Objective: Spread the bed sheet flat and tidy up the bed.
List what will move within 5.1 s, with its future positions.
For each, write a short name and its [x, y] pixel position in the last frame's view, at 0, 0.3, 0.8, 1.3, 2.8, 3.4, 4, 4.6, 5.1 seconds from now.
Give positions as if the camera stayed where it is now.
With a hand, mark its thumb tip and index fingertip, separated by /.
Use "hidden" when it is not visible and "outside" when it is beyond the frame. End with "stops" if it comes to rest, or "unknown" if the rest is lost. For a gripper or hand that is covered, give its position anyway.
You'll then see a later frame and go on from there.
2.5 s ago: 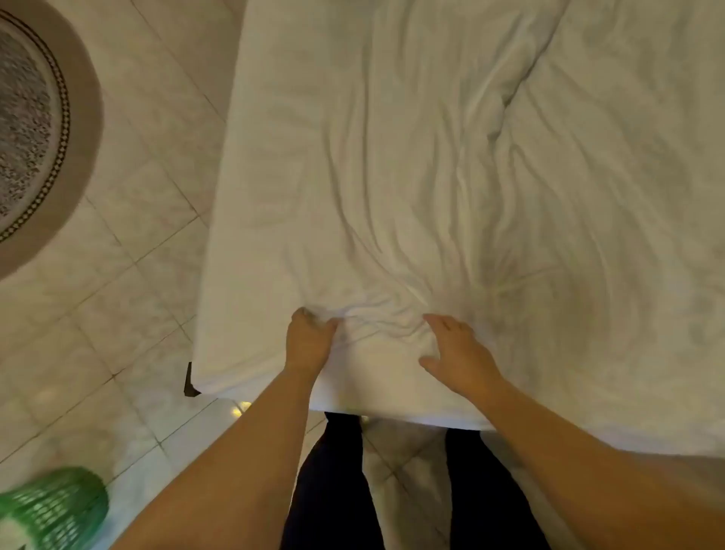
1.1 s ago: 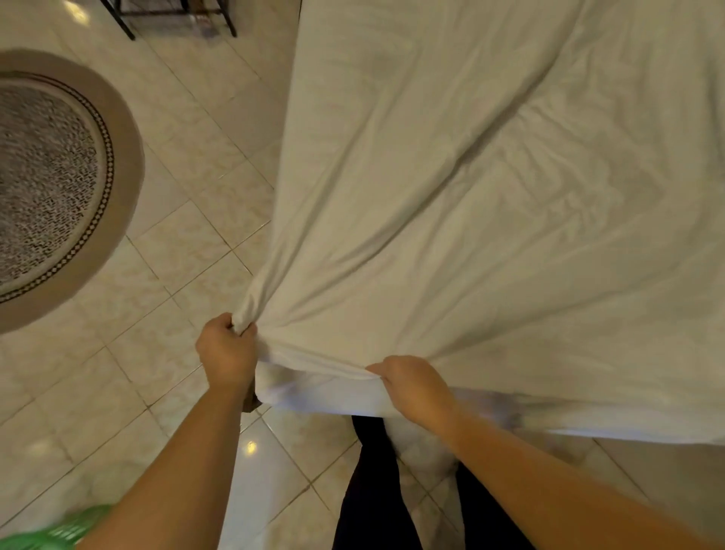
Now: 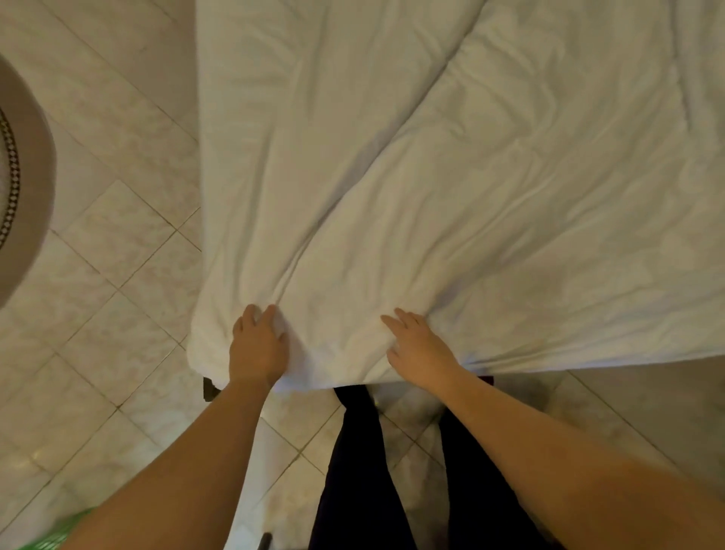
white bed sheet: [476, 170] [476, 170] [476, 170] [476, 170] [654, 132] outside outside [494, 139] [494, 139]
left hand: [281, 332]/[271, 308] [358, 309]/[344, 281] [611, 303]/[591, 264] outside outside outside outside outside outside
right hand: [392, 346]/[385, 313] [482, 338]/[485, 299] outside outside outside outside outside outside outside

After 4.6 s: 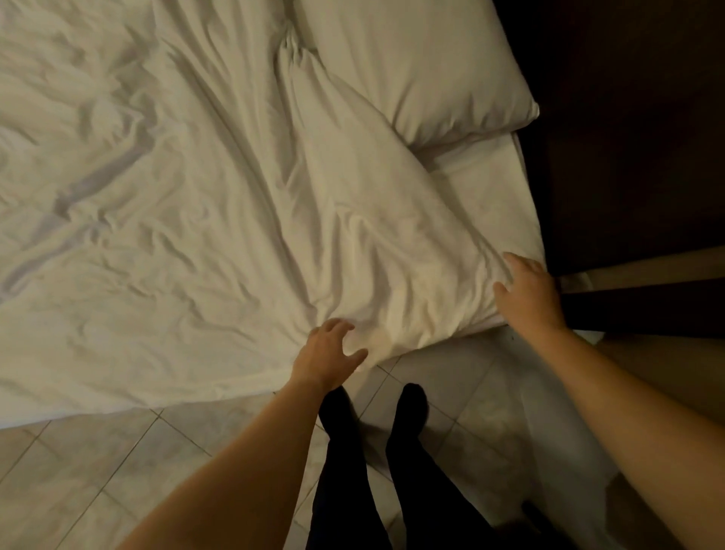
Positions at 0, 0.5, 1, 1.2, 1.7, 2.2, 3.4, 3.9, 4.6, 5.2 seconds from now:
left hand: [367, 351]/[354, 326] [311, 317]/[289, 292] [151, 309]/[125, 282] [38, 309]/[20, 277] outside outside outside outside outside outside
right hand: [499, 284]/[508, 257] [449, 279]/[456, 248] [358, 252]/[366, 210] [282, 240]/[295, 194] [58, 203]/[82, 149] outside outside outside outside outside

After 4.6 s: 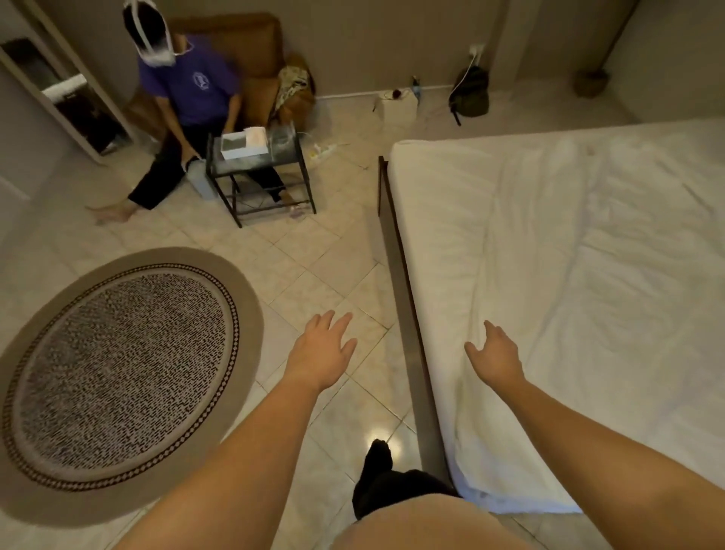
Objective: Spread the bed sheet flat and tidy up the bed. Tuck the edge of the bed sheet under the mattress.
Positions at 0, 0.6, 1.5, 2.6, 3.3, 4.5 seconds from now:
white bed sheet: [623, 306] [623, 306] [623, 306] [623, 306] [566, 174] [494, 169]
left hand: [352, 337]/[347, 310] [380, 200]/[383, 188] [438, 129]/[450, 122] [502, 156]/[517, 155] [465, 130]/[474, 138] [395, 141]/[397, 143]
right hand: [468, 343]/[488, 325] [458, 246]/[483, 241] [476, 190]/[499, 193] [489, 204]/[505, 207] [471, 186]/[470, 188] [406, 187]/[417, 191]

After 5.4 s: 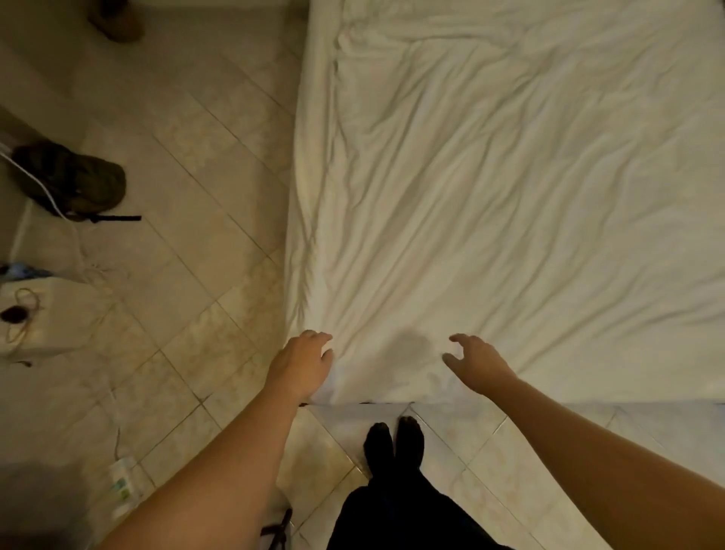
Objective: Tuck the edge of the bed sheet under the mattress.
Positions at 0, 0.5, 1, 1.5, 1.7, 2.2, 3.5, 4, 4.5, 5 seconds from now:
white bed sheet: [521, 181] [521, 181] [521, 181] [521, 181] [521, 181] [521, 181] [521, 181] [521, 181] outside outside
left hand: [328, 347]/[330, 335] [291, 312]/[288, 284] [159, 223]/[170, 194] [55, 151]/[73, 127] [61, 116]/[81, 92] outside outside outside outside outside
right hand: [445, 354]/[454, 339] [431, 330]/[450, 303] [314, 268]/[352, 252] [232, 213]/[278, 201] [233, 189]/[279, 180] [255, 93]/[297, 94] outside outside outside/[380, 11] outside/[389, 9]

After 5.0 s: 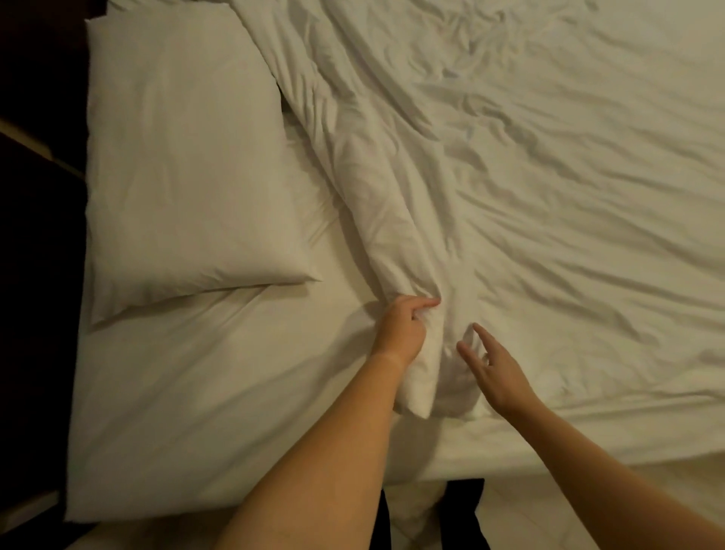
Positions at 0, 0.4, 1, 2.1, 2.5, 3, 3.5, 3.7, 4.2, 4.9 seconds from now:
white bed sheet: [532, 170] [540, 183] [583, 163] [619, 156] [662, 142] [549, 224] [434, 278] [438, 274] [369, 269] [427, 265]
left hand: [410, 321]/[434, 303] [444, 325]/[409, 320] [471, 299]/[446, 300] [412, 296]/[394, 294] [319, 250]/[311, 267] outside outside outside outside [135, 483]/[113, 455]
right hand: [458, 344]/[475, 325] [472, 351]/[493, 327] [519, 343]/[515, 330] [568, 335]/[563, 319] [551, 366]/[537, 360] [319, 475]/[303, 453] [289, 527]/[282, 512] [290, 522]/[283, 501] outside/[263, 539] [333, 482]/[339, 443]

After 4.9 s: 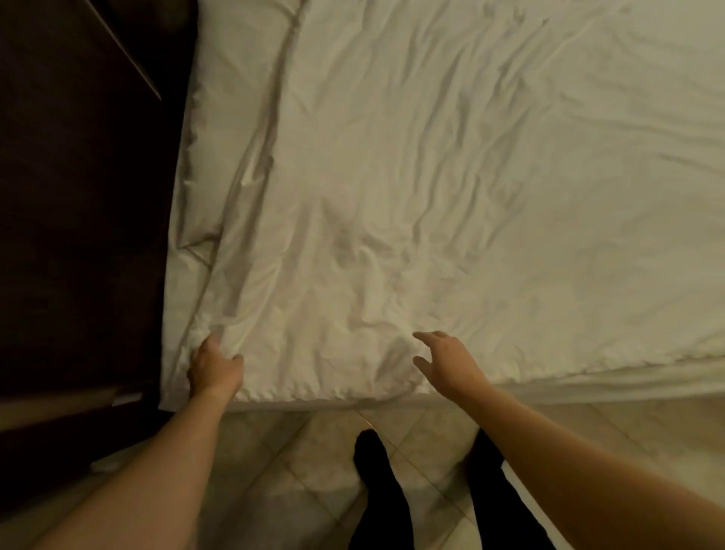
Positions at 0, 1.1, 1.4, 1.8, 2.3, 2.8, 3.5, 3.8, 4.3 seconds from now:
white bed sheet: [510, 170] [427, 208] [433, 213] [452, 207] [457, 161] [424, 155] [385, 176] [376, 179] [384, 174]
left hand: [239, 359]/[218, 338] [213, 372]/[197, 377] [205, 369]/[190, 375] [210, 375]/[194, 375] [199, 340]/[177, 337] [229, 159]/[219, 156] [289, 113]/[276, 112] [283, 119]/[269, 116] [276, 124]/[274, 125]
right hand: [415, 359]/[416, 334] [369, 393]/[376, 340] [417, 373]/[421, 321] [437, 387]/[446, 336] [370, 339]/[382, 299] [253, 305]/[272, 284] [200, 273]/[252, 272] [198, 313]/[236, 295] [225, 319]/[230, 304]

